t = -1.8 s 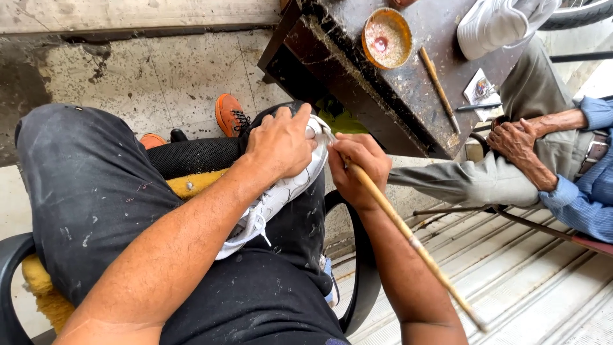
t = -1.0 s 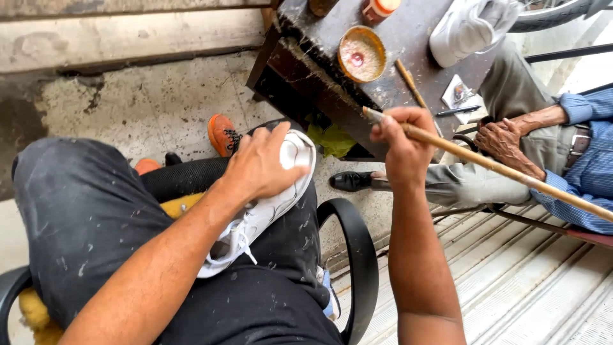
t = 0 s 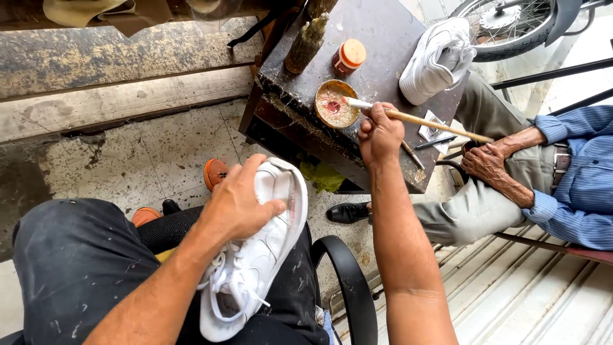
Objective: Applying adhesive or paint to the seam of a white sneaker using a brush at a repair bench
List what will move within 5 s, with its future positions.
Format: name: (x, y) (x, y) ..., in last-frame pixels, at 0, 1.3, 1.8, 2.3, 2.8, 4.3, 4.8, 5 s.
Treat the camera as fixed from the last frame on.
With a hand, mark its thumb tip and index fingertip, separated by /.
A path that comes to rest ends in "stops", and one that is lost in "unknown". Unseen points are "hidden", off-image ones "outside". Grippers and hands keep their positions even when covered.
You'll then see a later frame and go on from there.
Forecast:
long wooden brush: (421, 122) (422, 233) (415, 212) (416, 206) (417, 226) (403, 191) (416, 187) (399, 248)
left hand: (279, 202)/(260, 156) (285, 214)/(267, 171) stops
right hand: (377, 103)/(380, 107) (312, 202)/(321, 196) (304, 203)/(310, 206) (316, 192)/(323, 193) (312, 193)/(320, 193) (307, 204)/(313, 205) (310, 203)/(318, 203) (304, 202)/(310, 204)

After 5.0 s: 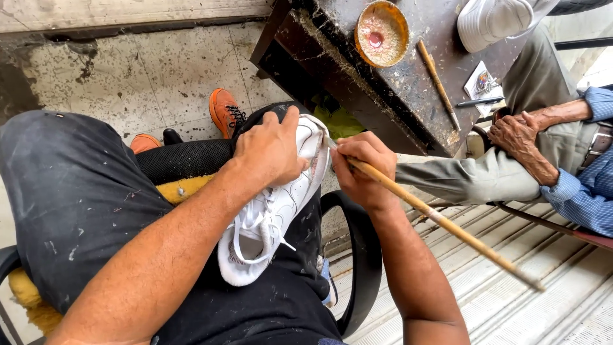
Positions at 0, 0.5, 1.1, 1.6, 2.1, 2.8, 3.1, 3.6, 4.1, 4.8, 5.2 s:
long wooden brush: (433, 214) (528, 107) (526, 26) (467, 80) (482, 59) (446, 159) (446, 153) (430, 144) (439, 167) (448, 194) (449, 153)
left hand: (308, 162)/(290, 110) (309, 165)/(290, 107) (304, 166)/(278, 103) (304, 165)/(279, 104) (307, 164)/(282, 100) (297, 175)/(282, 111) (298, 174)/(281, 110) (296, 176)/(280, 109) (297, 177)/(279, 111) (290, 164)/(283, 111) (298, 177)/(282, 111)
right hand: (331, 149)/(338, 152) (410, 83)/(421, 81) (408, 19)/(417, 23) (447, 35)/(434, 49) (453, 51)/(455, 55) (335, 159)/(346, 155) (340, 136)/(350, 134) (321, 167)/(329, 166) (331, 146)/(338, 148) (329, 134)/(334, 139) (331, 154)/(339, 154)

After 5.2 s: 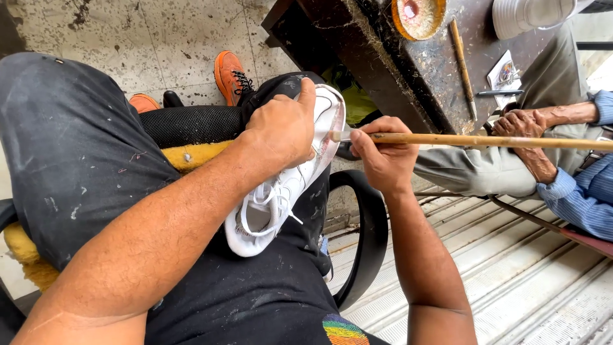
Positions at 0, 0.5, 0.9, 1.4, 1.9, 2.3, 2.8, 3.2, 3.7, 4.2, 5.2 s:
long wooden brush: (479, 140) (465, 103) (473, 163) (477, 145) (483, 169) (482, 163) (474, 164) (470, 89) (469, 158) (459, 159) (493, 113)
left hand: (313, 152)/(302, 80) (313, 153)/(301, 81) (312, 153)/(301, 79) (313, 154)/(302, 80) (313, 154)/(301, 81) (313, 152)/(301, 80) (313, 153)/(302, 81) (312, 155)/(302, 83) (307, 162)/(291, 91) (289, 161)/(286, 102) (295, 162)/(290, 110)
right hand: (352, 131)/(361, 132) (341, 134)/(350, 135) (337, 132)/(348, 136) (352, 120)/(362, 125) (362, 109)/(371, 113) (352, 105)/(364, 109) (347, 103)/(355, 108) (344, 139)/(351, 139) (347, 120)/(357, 119) (332, 146)/(339, 141) (365, 130)/(379, 126)

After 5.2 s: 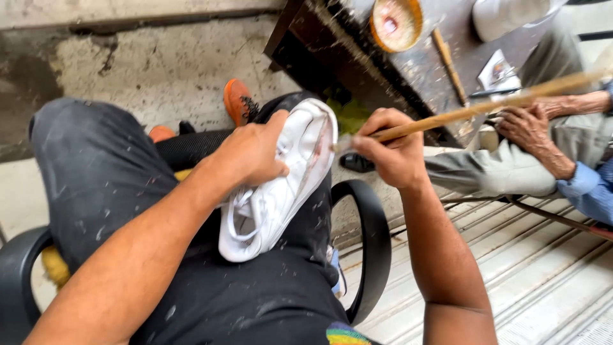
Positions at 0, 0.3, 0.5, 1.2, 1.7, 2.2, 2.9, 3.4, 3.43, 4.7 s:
long wooden brush: (469, 111) (531, 65) (519, 16) (470, 53) (477, 77) (438, 168) (437, 176) (430, 179) (430, 182) (426, 173)
left hand: (288, 174)/(282, 127) (289, 172)/(277, 111) (287, 172)/(276, 116) (289, 170)/(277, 116) (305, 184)/(276, 115) (292, 176)/(279, 121) (290, 180)/(279, 116) (287, 185)/(283, 107) stops
right hand: (352, 138)/(364, 134) (418, 36)/(418, 31) (409, 24)/(409, 18) (458, 20)/(446, 33) (443, 39)/(447, 49) (332, 179)/(344, 171) (326, 163)/(338, 164) (323, 167)/(334, 169) stops

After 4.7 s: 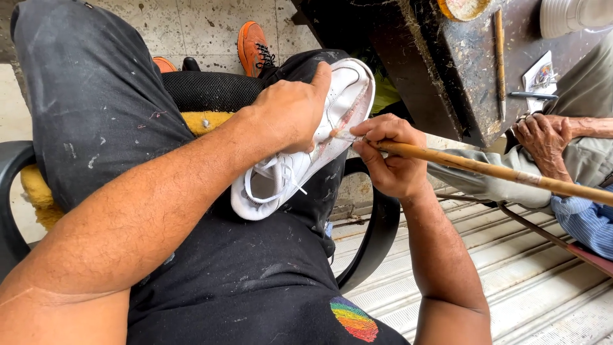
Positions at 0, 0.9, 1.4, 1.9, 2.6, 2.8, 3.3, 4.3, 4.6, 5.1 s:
long wooden brush: (477, 167) (490, 159) (463, 206) (508, 103) (468, 177) (463, 173) (455, 170) outside (589, 61) (474, 161)
left hand: (308, 150)/(322, 62) (312, 145)/(321, 74) (310, 148)/(320, 75) (309, 143)/(321, 73) (294, 168)/(311, 73) (295, 168)/(312, 73) (295, 167)/(313, 72) (299, 170)/(310, 74) (301, 164)/(311, 77) (294, 168)/(310, 77)
right hand: (356, 141)/(370, 141) (360, 135)/(375, 139) (373, 126)/(374, 140) (359, 131)/(363, 133) (334, 165)/(344, 168) (338, 152)/(349, 157) (320, 182)/(329, 184) outside (534, 21)/(532, 39) (339, 156)/(347, 152)

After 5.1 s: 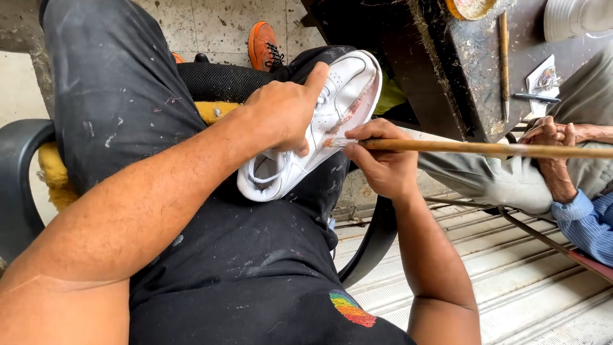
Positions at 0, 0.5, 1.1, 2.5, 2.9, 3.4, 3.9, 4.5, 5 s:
long wooden brush: (476, 148) (456, 133) (447, 105) (479, 163) (475, 200) (451, 195) (487, 181) (504, 151) (513, 136)
left hand: (302, 154)/(320, 67) (300, 153)/(322, 65) (302, 155)/(323, 64) (304, 154)/(325, 64) (351, 130)/(328, 67) (321, 100)/(330, 72) (317, 99)/(320, 88) (310, 100)/(319, 93) (311, 104)/(319, 95)
right hand: (346, 143)/(354, 139) (329, 156)/(334, 151) (328, 141)/(340, 133) (353, 135)/(353, 141) (343, 147)/(349, 150) (365, 120)/(366, 124) (375, 111)/(377, 111) (381, 99)/(390, 99) (393, 99)/(407, 106)

